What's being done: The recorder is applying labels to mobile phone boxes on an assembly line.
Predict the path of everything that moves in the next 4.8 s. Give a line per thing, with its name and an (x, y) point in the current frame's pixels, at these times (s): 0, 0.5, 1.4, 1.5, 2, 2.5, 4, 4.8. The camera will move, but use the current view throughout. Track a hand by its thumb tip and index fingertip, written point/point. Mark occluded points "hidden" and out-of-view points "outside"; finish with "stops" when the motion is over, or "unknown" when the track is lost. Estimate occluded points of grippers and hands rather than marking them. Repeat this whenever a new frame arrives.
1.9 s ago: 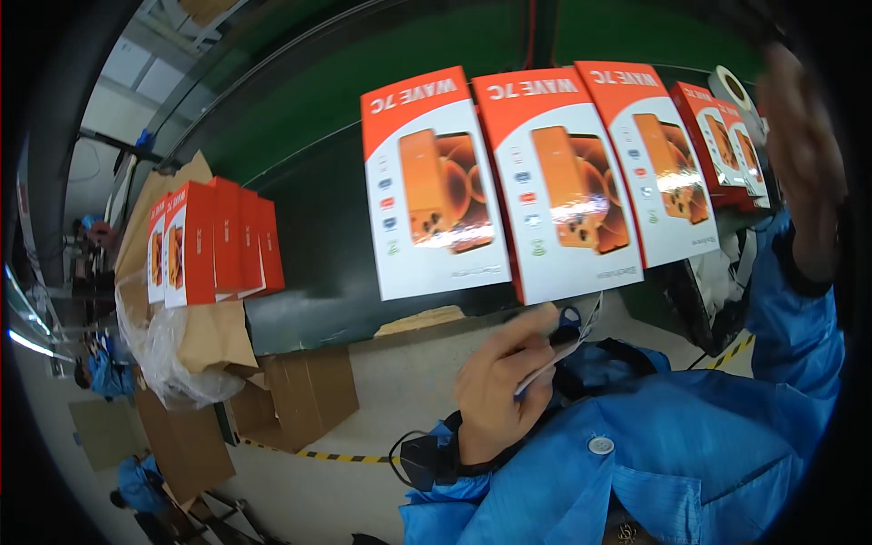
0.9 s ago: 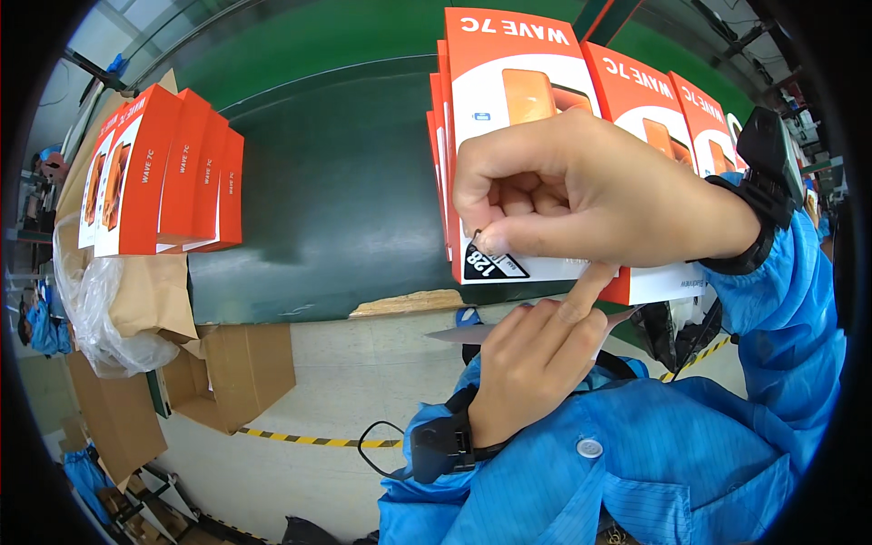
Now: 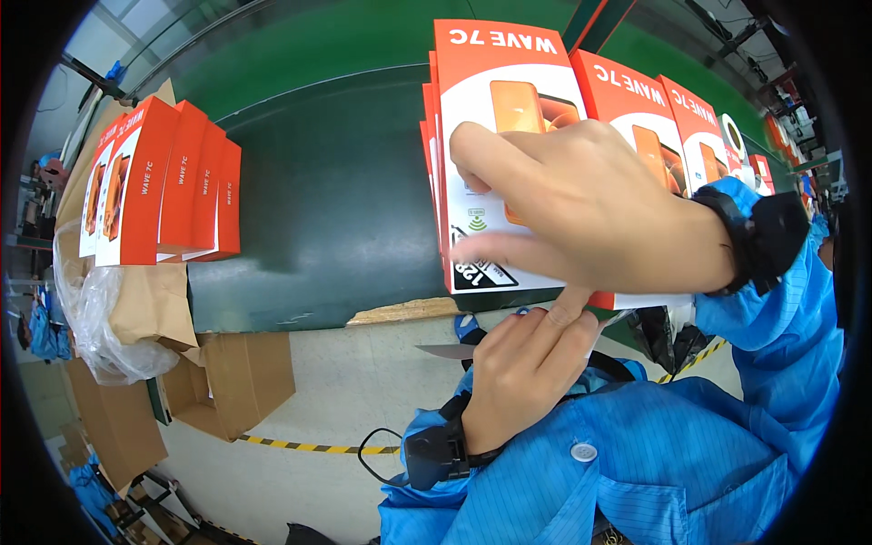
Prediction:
sheet of triangular labels: (452, 350) (573, 362) (629, 364) (619, 380) (638, 357) (548, 329) (654, 349) (663, 327)
left hand: (576, 333)/(577, 320) (543, 408)/(524, 349) (578, 353)/(571, 363) (579, 354)/(568, 363) (568, 382)/(537, 374) (622, 352)/(613, 356) (627, 366)/(601, 359) (666, 357)/(636, 309)
right hand: (472, 240)/(480, 180) (584, 385)/(591, 324) (615, 358)/(639, 357) (611, 352)/(629, 344) (676, 388)/(683, 378) (624, 286)/(627, 277) (665, 278)/(681, 219) (685, 347)/(704, 319)

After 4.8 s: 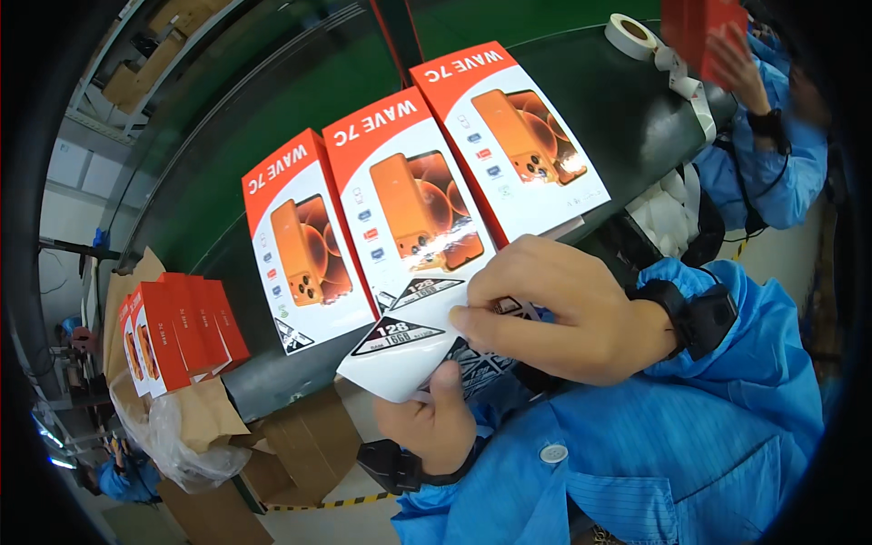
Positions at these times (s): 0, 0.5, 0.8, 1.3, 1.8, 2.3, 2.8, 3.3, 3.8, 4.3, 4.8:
sheet of triangular labels: (429, 341) (512, 318) (593, 290) (592, 275) (592, 275) (590, 281) (583, 284) (436, 399) (336, 328) (688, 201) (621, 224)
orange and white phone box: (304, 245) (304, 245) (304, 245) (304, 245) (304, 245) (304, 245) (304, 245) (304, 245) (307, 218) (622, 98) (568, 137)
orange and white phone box: (409, 204) (409, 204) (409, 204) (409, 204) (409, 204) (409, 204) (409, 204) (409, 204) (424, 207) (702, 126) (630, 140)
orange and white phone box: (515, 139) (515, 139) (515, 139) (515, 139) (515, 139) (515, 139) (515, 139) (515, 139) (524, 151) (730, 122) (660, 128)
black triangular 128 label: (396, 312) (396, 312) (396, 312) (396, 312) (396, 312) (396, 312) (396, 312) (396, 312) (422, 317) (712, 198) (639, 189)
black triangular 128 label: hidden hidden (528, 240) (523, 233) (525, 233) (520, 237) (512, 240) (512, 240) (530, 255) (744, 181) (669, 170)
left hand: (448, 366)/(411, 330) (493, 347)/(473, 327) (568, 301)/(566, 308) (560, 286)/(556, 296) (560, 287)/(556, 295) (560, 294)/(556, 299) (557, 295)/(553, 302) (381, 436)/(353, 401) (292, 321)/(282, 284) (677, 170)/(644, 136) (599, 171)/(585, 160)
right hand: (497, 344)/(480, 319) (613, 202)/(600, 196) (524, 218)/(529, 207) (517, 222)/(514, 212) (523, 222)/(522, 217) (524, 239)/(509, 216) (489, 191)/(501, 155) (567, 146)/(556, 75) (579, 201)/(557, 112) (750, 151)/(732, 115) (671, 144)/(663, 119)

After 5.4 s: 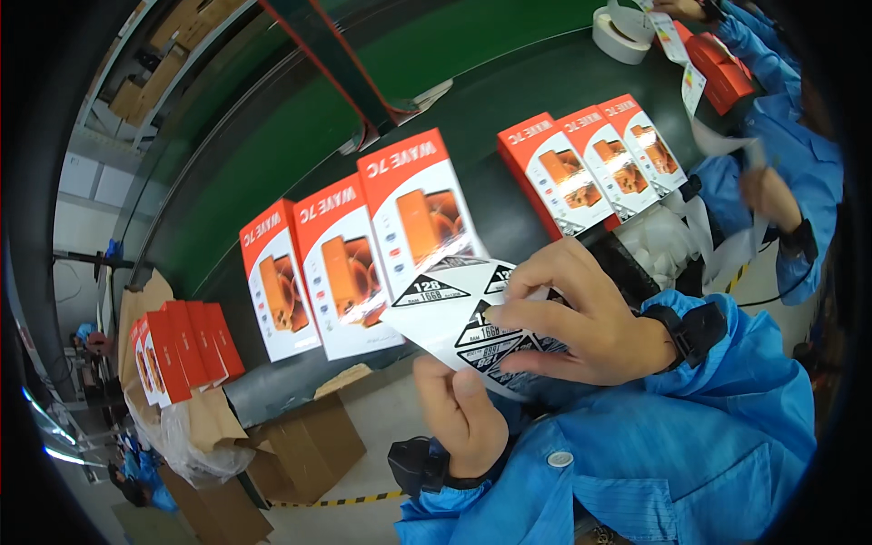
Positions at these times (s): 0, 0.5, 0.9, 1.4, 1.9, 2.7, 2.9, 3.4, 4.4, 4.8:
sheet of triangular labels: (470, 320) (364, 385) (324, 391) (333, 417) (311, 404) (338, 382) (340, 382) (342, 380) (273, 389) (285, 414)
orange and white phone box: (278, 283) (278, 283) (278, 283) (293, 294) stops
orange and white phone box: (425, 211) (425, 211) (425, 211) (403, 218) (377, 217) stops
black triangular 128 label: hidden (371, 389) (396, 239) (424, 117) (367, 121) (287, 374) stops
left hand: (455, 372)/(452, 339) (381, 409)/(385, 404) (283, 400)/(298, 391) (258, 309)/(272, 285) (290, 442)/(293, 416) (381, 380)/(373, 382) (383, 379)/(372, 382) (385, 380)/(374, 382) (273, 438)/(278, 410) (304, 417)/(303, 405)
right hand: (513, 364)/(496, 317) (404, 413)/(385, 399) (429, 327)/(436, 291) (441, 177)/(456, 124) (405, 119)/(392, 99) (301, 365)/(299, 361) (301, 366)/(300, 360) (302, 366)/(299, 360) (324, 416)/(294, 403) (327, 404)/(302, 394)

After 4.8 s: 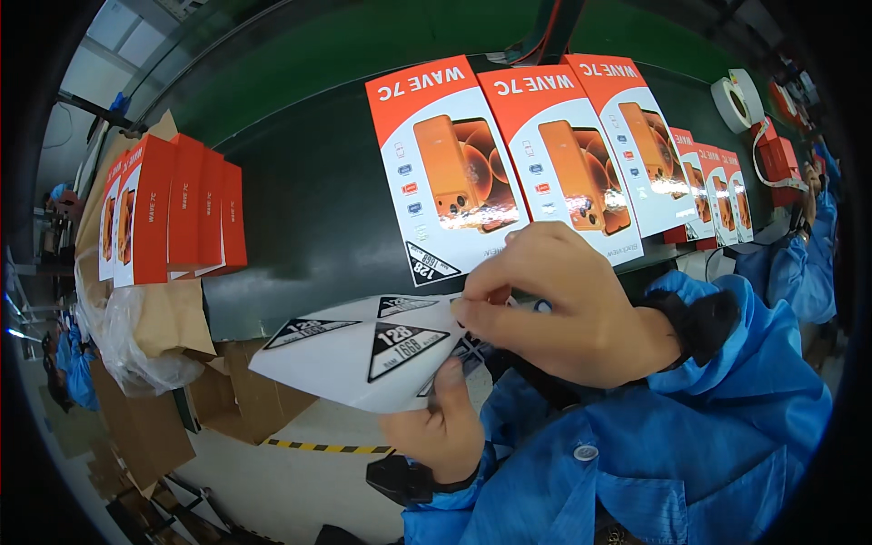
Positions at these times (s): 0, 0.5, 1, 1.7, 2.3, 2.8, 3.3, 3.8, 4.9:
sheet of triangular labels: (395, 347) (434, 355) (453, 315) (461, 317) (600, 331) (611, 322) (613, 324) (609, 330) (561, 309)
left hand: (439, 357)/(425, 335) (464, 355)/(429, 332) (470, 340)/(458, 322) (475, 341)/(458, 327) (583, 339)/(585, 342) (585, 336)/(585, 334) (583, 338)/(584, 332) (580, 341)/(581, 335) (584, 349)/(537, 294)
right hand: (497, 339)/(475, 315) (503, 340)/(482, 306) (520, 331)/(516, 300) (539, 344)/(535, 328) (566, 267)/(571, 258) (563, 265)/(564, 258) (563, 269)/(563, 260) (564, 261)/(559, 231) (603, 351)/(610, 327)

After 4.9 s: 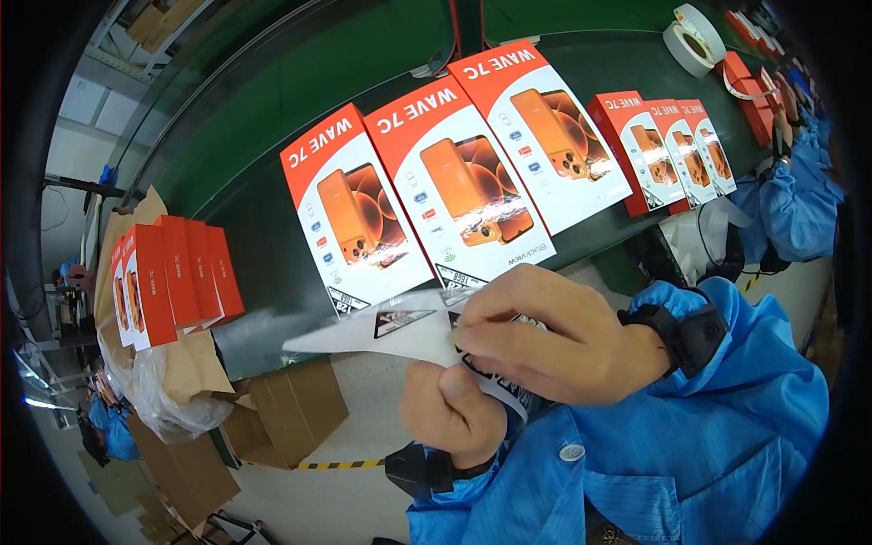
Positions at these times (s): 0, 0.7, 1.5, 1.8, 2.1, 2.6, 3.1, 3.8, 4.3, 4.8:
sheet of triangular labels: (429, 334) (548, 294) (637, 259) (636, 259) (636, 259) (577, 301) (477, 359) (656, 208) (600, 157) (447, 278)
orange and white phone box: (354, 215) (354, 215) (354, 215) (354, 215) (354, 215) (354, 215) (354, 215) (610, 89) (650, 127) (650, 127)
orange and white phone box: (461, 184) (461, 184) (461, 184) (461, 184) (461, 184) (461, 184) (461, 184) (698, 136) stops
orange and white phone box: (548, 134) (548, 134) (548, 134) (548, 134) (548, 134) (548, 134) (548, 134) (738, 129) (724, 135) (724, 135)
black triangular 128 label: (456, 279) (456, 279) (456, 279) (456, 279) (456, 279) (456, 279) (456, 279) (701, 207) hidden hidden
black triangular 128 label: hidden (630, 161) (556, 228) (557, 227) (558, 227) (550, 227) (543, 227) (740, 177) (760, 160) hidden
left hand: (441, 371)/(426, 318) (530, 354)/(520, 332) (599, 293)/(600, 286) (599, 290)/(598, 285) (600, 291)/(597, 285) (598, 293)/(596, 288) (419, 339)/(377, 295) (620, 153)/(612, 147) (575, 182)/(572, 194) (491, 320)/(474, 298)
right hand: (488, 365)/(474, 348) (631, 152)/(627, 142) (557, 219)/(557, 210) (557, 218)/(556, 209) (558, 218)/(557, 209) (560, 230)/(549, 208) (584, 116)/(579, 64) (744, 141)/(728, 119) (721, 168)/(711, 136) (545, 289)/(550, 245)

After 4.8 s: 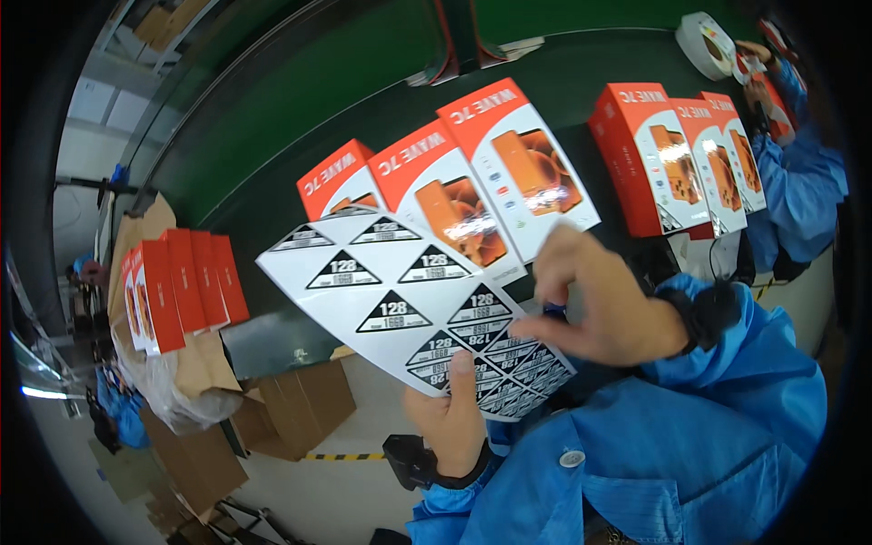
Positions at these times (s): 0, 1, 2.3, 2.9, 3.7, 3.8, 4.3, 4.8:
sheet of triangular labels: (422, 311) (479, 397) (464, 332) (466, 330) (312, 350) (302, 353) (341, 378) (531, 371)
black triangular 128 label: hidden (358, 287) (353, 309) stops
black triangular 128 label: hidden hidden hidden hidden hidden hidden (356, 378) (464, 261)
left hand: (462, 355)/(449, 330) (452, 405)/(457, 389) (444, 339)/(437, 333) (445, 342)/(437, 333) (337, 381)/(326, 374) (326, 402)/(324, 383) (350, 389)/(372, 394) (481, 420)/(476, 416)
right hand: (514, 330)/(520, 289) (373, 271)/(381, 258) (370, 298)/(366, 294) (368, 301)/(364, 295) (360, 393)/(337, 380) (360, 395)/(330, 377) (381, 397)/(360, 386) (460, 247)/(474, 228)

